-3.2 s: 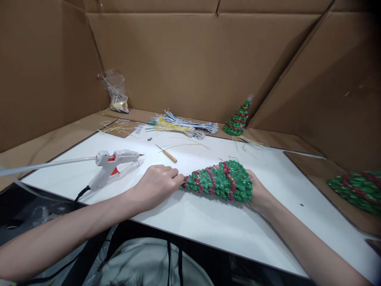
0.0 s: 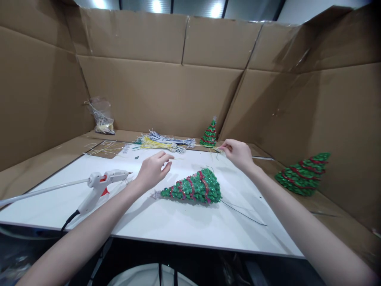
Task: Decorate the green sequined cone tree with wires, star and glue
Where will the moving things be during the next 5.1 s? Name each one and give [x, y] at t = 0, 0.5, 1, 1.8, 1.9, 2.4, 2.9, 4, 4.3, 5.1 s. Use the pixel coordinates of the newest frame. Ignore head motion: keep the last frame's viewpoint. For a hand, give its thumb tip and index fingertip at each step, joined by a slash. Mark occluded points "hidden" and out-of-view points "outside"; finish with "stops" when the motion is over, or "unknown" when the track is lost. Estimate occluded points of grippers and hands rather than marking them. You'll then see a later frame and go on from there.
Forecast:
green sequined cone tree with red garland: [194, 188] [194, 188] [194, 188] [194, 188] [194, 188] [198, 192] stops
thin yellow wire: [210, 147] [197, 160] [192, 172] [162, 142] [142, 154] [138, 169] [139, 177] [137, 181] stops
left hand: [170, 161]/[175, 160] [191, 162]/[191, 165] [180, 172]/[184, 179] [162, 174]/[161, 180] [163, 177]/[162, 181] [167, 192]/[169, 193] [170, 191]/[171, 194] [174, 195]/[174, 196] [173, 194]/[174, 194] [171, 192]/[172, 192]
right hand: [221, 147]/[222, 151] [208, 155]/[208, 164] [208, 168]/[205, 173] [209, 176]/[203, 164] [209, 181]/[201, 169] [214, 198]/[204, 173] [216, 204]/[206, 174] [210, 194]/[202, 167] [182, 197]/[179, 194] [193, 178]/[194, 184]

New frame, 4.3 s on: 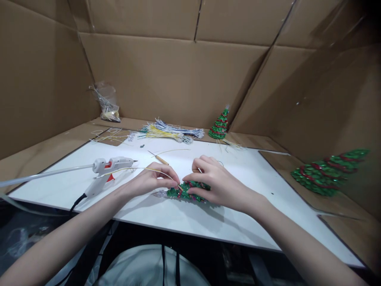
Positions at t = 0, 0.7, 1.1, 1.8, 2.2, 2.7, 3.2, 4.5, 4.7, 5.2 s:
thin yellow wire: [141, 168] [139, 168] [136, 168] [136, 168] [136, 167] [134, 167] [134, 169] stops
left hand: [179, 185]/[180, 185] [177, 183]/[177, 182] [177, 182]/[176, 183] [176, 183]/[176, 183] [176, 182]/[175, 183] [174, 176]/[173, 178] [174, 178]/[174, 180] stops
right hand: [189, 189]/[185, 185] [201, 170]/[202, 176] [220, 152]/[221, 155] [273, 139]/[276, 141] [265, 140]/[270, 141] [228, 148]/[234, 149] [221, 148]/[221, 150] [212, 148]/[217, 150] [215, 142]/[216, 150] [214, 144]/[217, 150]

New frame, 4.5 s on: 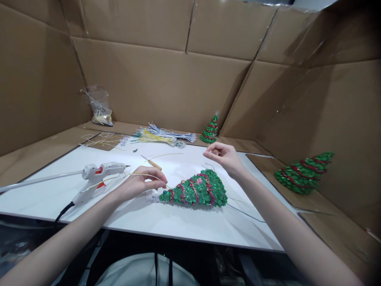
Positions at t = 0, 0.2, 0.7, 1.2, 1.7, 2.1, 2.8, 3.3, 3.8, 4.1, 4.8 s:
green sequined cone tree with red garland: [198, 190] [198, 190] [198, 190] [198, 190] [196, 190] [198, 193] [190, 190] [192, 191] [192, 196] [189, 189] [189, 188]
thin yellow wire: [126, 174] [126, 174] [125, 176] [125, 178] [126, 179] [127, 179] [125, 187] [119, 189] [119, 194] [117, 197] [119, 199]
right hand: [203, 153]/[207, 154] [206, 147]/[206, 154] [204, 149]/[208, 154] [207, 146]/[209, 156] [212, 177]/[201, 171] [217, 191]/[204, 174] [217, 210]/[206, 168] [217, 204]/[205, 170] [218, 215]/[209, 175] [214, 207]/[209, 174] [211, 205]/[201, 170]

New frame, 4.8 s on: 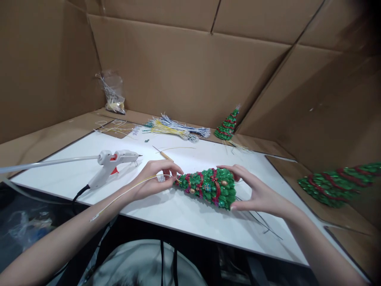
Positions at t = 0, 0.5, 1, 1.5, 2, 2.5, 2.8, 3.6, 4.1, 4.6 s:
green sequined cone tree with red garland: [208, 187] [207, 190] [209, 186] [208, 184] [207, 179] [205, 175] [205, 173] [200, 171] stops
left hand: [174, 177]/[181, 176] [173, 177]/[182, 177] [174, 178]/[183, 177] [176, 177]/[182, 177] [175, 177]/[182, 177] [176, 177]/[182, 177] [176, 177]/[182, 177] [170, 166]/[176, 163] [170, 161]/[172, 158] [171, 162]/[174, 160]
right hand: [227, 205]/[218, 168] [230, 212]/[222, 170] [228, 203]/[225, 171] [226, 203]/[222, 168] [225, 197]/[216, 163] [222, 190]/[213, 160] [221, 187]/[212, 158] [220, 181]/[210, 156] [235, 181]/[230, 190] [228, 173]/[226, 183]

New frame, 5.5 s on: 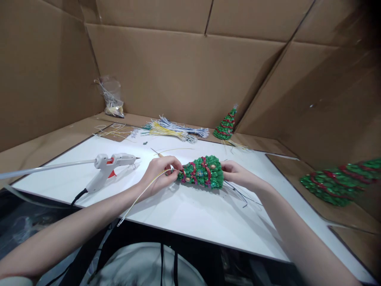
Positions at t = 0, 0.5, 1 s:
thin yellow wire: [145, 191] [150, 198] [150, 203]
right hand: [211, 172]/[207, 178] [208, 176]/[210, 177] [204, 170]/[201, 173]

